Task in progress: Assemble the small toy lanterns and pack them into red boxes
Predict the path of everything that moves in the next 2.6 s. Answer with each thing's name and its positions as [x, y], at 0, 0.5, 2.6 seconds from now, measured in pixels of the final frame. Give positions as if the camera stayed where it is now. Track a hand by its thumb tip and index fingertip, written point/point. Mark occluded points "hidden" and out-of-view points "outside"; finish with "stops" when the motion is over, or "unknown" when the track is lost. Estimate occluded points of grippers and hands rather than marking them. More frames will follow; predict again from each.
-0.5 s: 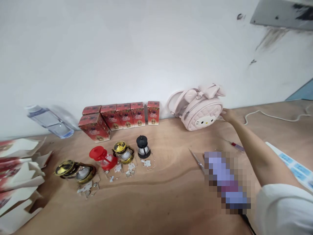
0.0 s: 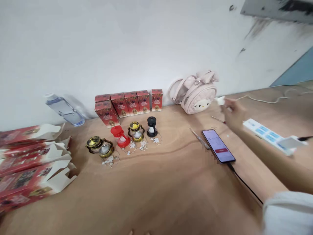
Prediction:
white tissue: hidden [184, 157] outside

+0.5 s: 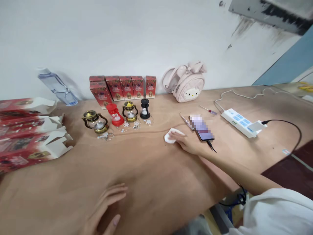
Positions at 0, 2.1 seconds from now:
white tissue: [172, 136] [208, 217]
right hand: [179, 145]/[169, 142] [228, 233]/[208, 233]

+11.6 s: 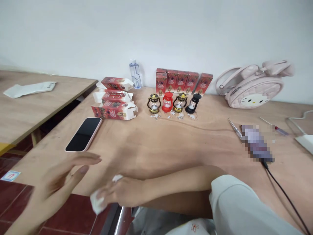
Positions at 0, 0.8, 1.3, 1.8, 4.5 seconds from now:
white tissue: [100, 200] [94, 215] [138, 175] [156, 132] [172, 173]
left hand: [92, 165]/[102, 161] [115, 149]/[122, 146] [111, 157]/[118, 154] [132, 147]/[138, 138] [158, 145]/[162, 144]
right hand: [114, 192]/[103, 203] [113, 209]/[98, 216] [145, 182]/[133, 182] [165, 141]/[153, 141] [183, 167]/[175, 171]

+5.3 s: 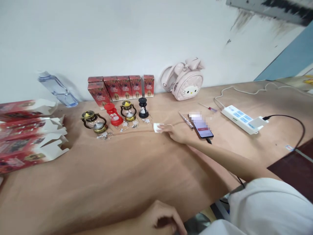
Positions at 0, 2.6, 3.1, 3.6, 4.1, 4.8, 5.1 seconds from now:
white tissue: [158, 127] [203, 91] stops
black toy lantern: [143, 108] [143, 108] [143, 108] [143, 108] [142, 110] [144, 146] [132, 137]
right hand: [159, 133]/[156, 129] [188, 197]/[181, 187] unknown

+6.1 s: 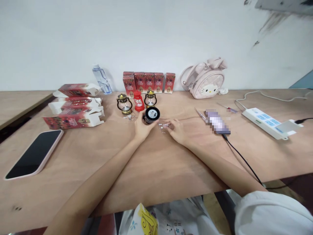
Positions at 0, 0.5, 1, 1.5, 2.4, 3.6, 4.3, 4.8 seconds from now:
black toy lantern: [152, 115] [151, 118] [153, 118] [160, 124] [157, 122] [161, 125] [152, 118] [155, 119]
left hand: [158, 120]/[149, 112] [157, 121]/[148, 113] [159, 122]/[152, 113] [161, 126]/[160, 117] [159, 123]/[157, 114] [161, 126]/[162, 118] [159, 121]/[153, 113] [160, 122]/[154, 113]
right hand: [165, 125]/[163, 122] [167, 127]/[165, 127] [167, 126]/[165, 126] [170, 123]/[171, 124] [171, 123]/[167, 122] [165, 127]/[165, 128] [166, 122]/[164, 119] [168, 117]/[169, 117]

